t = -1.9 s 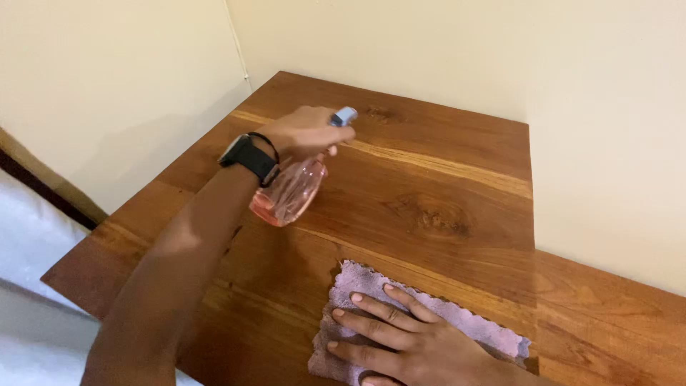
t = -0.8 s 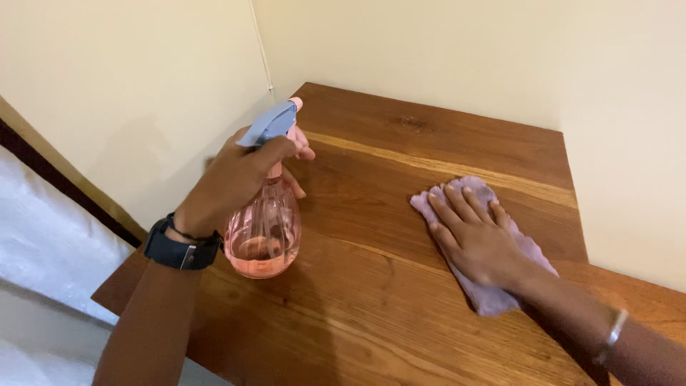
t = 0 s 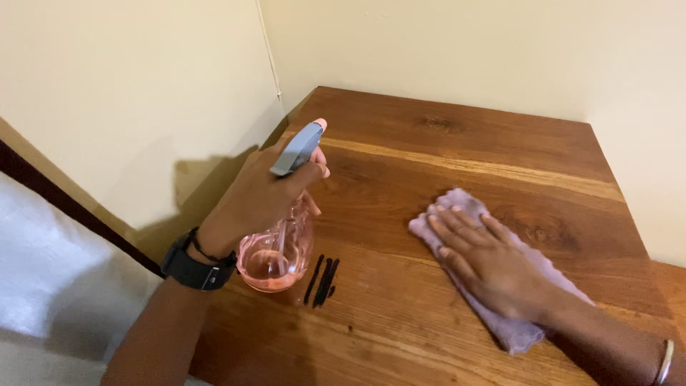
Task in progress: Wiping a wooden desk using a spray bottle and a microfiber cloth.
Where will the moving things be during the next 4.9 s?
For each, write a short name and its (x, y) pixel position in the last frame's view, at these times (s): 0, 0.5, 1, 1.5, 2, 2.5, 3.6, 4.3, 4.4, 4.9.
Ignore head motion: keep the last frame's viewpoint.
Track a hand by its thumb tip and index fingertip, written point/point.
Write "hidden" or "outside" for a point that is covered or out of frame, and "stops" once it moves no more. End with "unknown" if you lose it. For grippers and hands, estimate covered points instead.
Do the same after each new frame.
pink spray bottle: (281, 223) (266, 227) (250, 227) (276, 232) (222, 215) (215, 227) (215, 225) (210, 230) (217, 233) (212, 236)
purple microfiber cloth: (493, 270) (427, 230) (430, 285) (418, 210) (403, 254) (380, 198) (323, 184) (320, 218) (320, 204) (351, 196)
left hand: (327, 170)/(330, 168) (305, 175)/(303, 177) (279, 176)/(284, 177) (307, 182)/(311, 156) (247, 153)/(245, 155) (244, 178)/(245, 175) (241, 173)/(242, 168) (235, 180)/(238, 159) (241, 184)/(241, 168) (239, 182)/(240, 178)
right hand: (442, 253)/(426, 219) (378, 219)/(372, 192) (387, 289)/(362, 257) (374, 202)/(372, 173) (357, 253)/(341, 222) (336, 187)/(337, 159) (276, 179)/(273, 162) (267, 218)/(272, 215) (269, 200)/(271, 186) (310, 186)/(312, 162)

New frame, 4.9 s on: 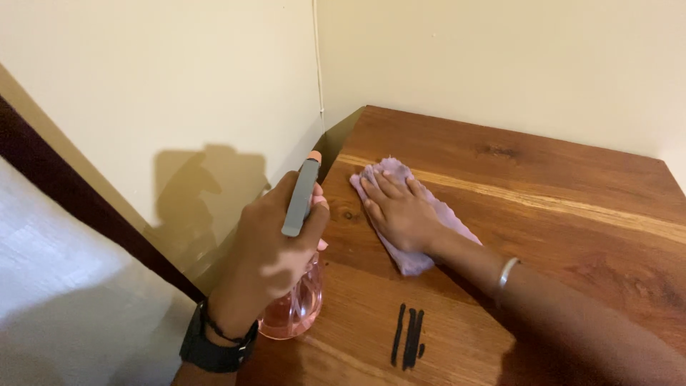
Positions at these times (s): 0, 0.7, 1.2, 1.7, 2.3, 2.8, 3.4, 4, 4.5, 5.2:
pink spray bottle: (295, 266) (360, 274) (450, 303) (512, 330) (535, 374) outside outside outside outside outside
purple microfiber cloth: (408, 216) (470, 228) (542, 264) (547, 244) (638, 304) (610, 303) outside (645, 302) (618, 245) (587, 262)
left hand: (324, 207)/(323, 203) (409, 214)/(407, 219) (498, 243)/(492, 245) (559, 267)/(551, 251) (581, 303)/(564, 295) (643, 329)/(624, 315) outside outside outside outside
right hand: (367, 205)/(364, 178) (425, 223)/(409, 190) (492, 248)/(486, 209) (501, 239)/(472, 202) (576, 285)/(554, 238) (560, 301)/(523, 261) (644, 317)/(598, 269) (610, 312)/(558, 274) (576, 252)/(541, 215) (557, 288)/(514, 266)

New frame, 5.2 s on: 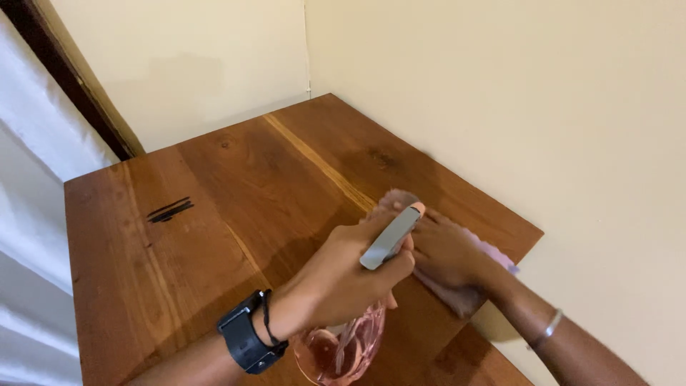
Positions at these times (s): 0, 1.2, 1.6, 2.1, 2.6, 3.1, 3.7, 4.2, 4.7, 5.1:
pink spray bottle: (352, 309) (344, 281) (342, 275) (351, 280) (347, 276) (300, 249) (297, 244) (304, 244) (301, 253) (305, 245)
purple microfiber cloth: (445, 253) (448, 208) (462, 237) (428, 252) (444, 188) (425, 242) (415, 179) (408, 205) (415, 166) (437, 196)
left hand: (410, 264)/(415, 251) (388, 236)/(385, 237) (383, 231)/(386, 227) (393, 240)/(405, 182) (383, 231)/(397, 210) (307, 180)/(327, 172) (300, 173)/(306, 146) (304, 175)/(325, 178) (300, 182)/(321, 186) (307, 178)/(327, 180)
right hand: (400, 252)/(392, 237) (407, 198)/(401, 172) (414, 227)/(414, 188) (384, 254)/(379, 225) (410, 173)/(410, 153) (383, 242)/(362, 215) (384, 167)/(375, 151) (377, 201)/(365, 184) (381, 154)/(380, 138) (400, 187)/(406, 156)

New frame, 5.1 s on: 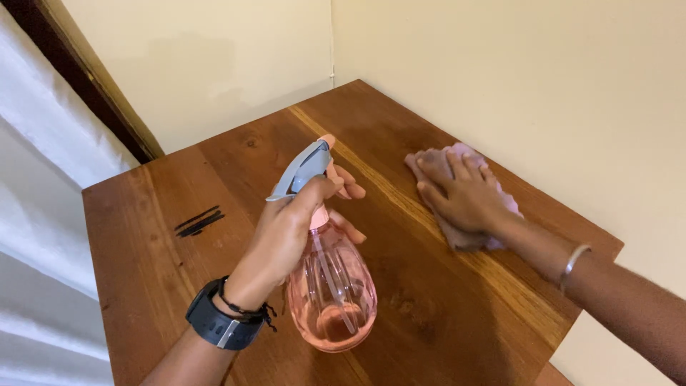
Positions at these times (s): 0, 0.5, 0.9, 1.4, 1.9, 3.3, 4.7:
pink spray bottle: (326, 255) (331, 270) (316, 274) (333, 272) (338, 286) (374, 299) (352, 315)
purple microfiber cloth: (464, 197) (451, 188) (475, 191) (473, 249) (502, 249) (535, 269) (478, 277)
left hand: (330, 182)/(350, 183) (338, 184)/(360, 194) (322, 193)/(334, 153) (344, 194)/(363, 200) (355, 207)/(376, 218) (410, 222)/(421, 184) (387, 245)/(403, 235)
right hand: (424, 186)/(431, 152) (419, 174)/(411, 152) (438, 175)/(438, 153) (425, 230)/(420, 192) (466, 233)/(453, 200) (498, 245)/(509, 214) (432, 255)/(434, 218)

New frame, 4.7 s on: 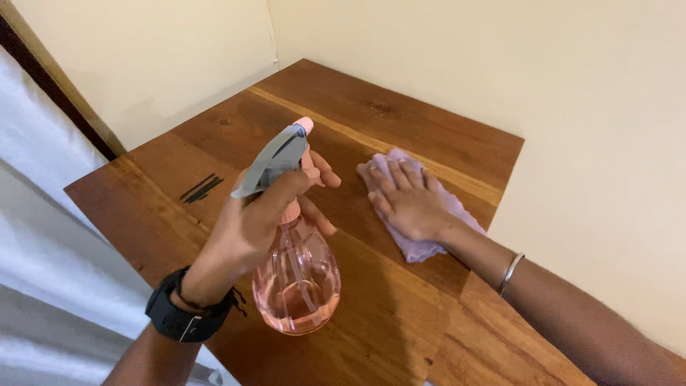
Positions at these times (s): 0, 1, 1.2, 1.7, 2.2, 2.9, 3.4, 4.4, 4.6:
pink spray bottle: (293, 242) (181, 181) (203, 175) (160, 142) (107, 133) (130, 186) (113, 174) (88, 205) (93, 217)
purple microfiber cloth: (416, 205) (373, 246) (397, 214) (345, 241) (274, 191) (245, 185) (206, 184) (216, 205) (250, 208)
left hand: (309, 175)/(325, 167) (211, 156)/(241, 110) (236, 150)/(259, 101) (179, 111)/(215, 68) (116, 129)/(144, 122) (161, 180)/(144, 199) (121, 169)/(143, 165) (86, 191)/(129, 168) (97, 208)/(129, 175)
right hand: (373, 195)/(371, 163) (340, 228)/(348, 192) (361, 193)/(372, 165) (311, 233)/(316, 198) (256, 180)/(261, 142) (224, 177)/(241, 151) (181, 187)/(174, 171) (181, 206)/(185, 185) (219, 210)/(216, 184)

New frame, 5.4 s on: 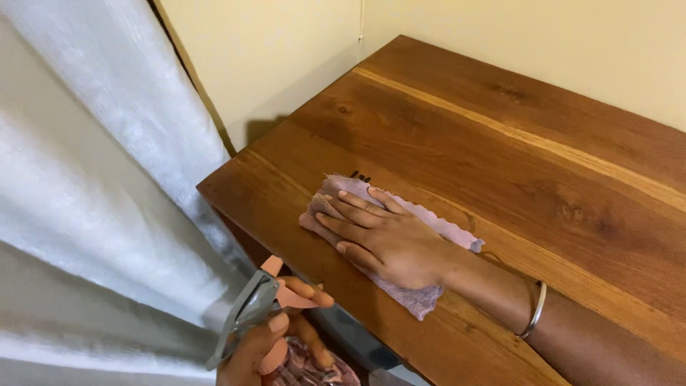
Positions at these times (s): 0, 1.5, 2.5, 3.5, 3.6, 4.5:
pink spray bottle: (274, 343) (150, 222) (201, 249) (138, 222) (132, 220) (126, 230)
purple microfiber cloth: (390, 242) (338, 178) (383, 182) (292, 190) (276, 196) (259, 213)
left hand: (279, 322)/(307, 293) (151, 203)/(199, 170) (197, 229)/(215, 188) (142, 207)/(168, 167) (137, 206)/(158, 167) (133, 216)/(150, 173)
right hand: (345, 250)/(326, 217) (303, 170)/(307, 140) (342, 179)/(334, 152) (248, 186)/(248, 164) (236, 199)/(225, 176) (215, 222)/(218, 228)

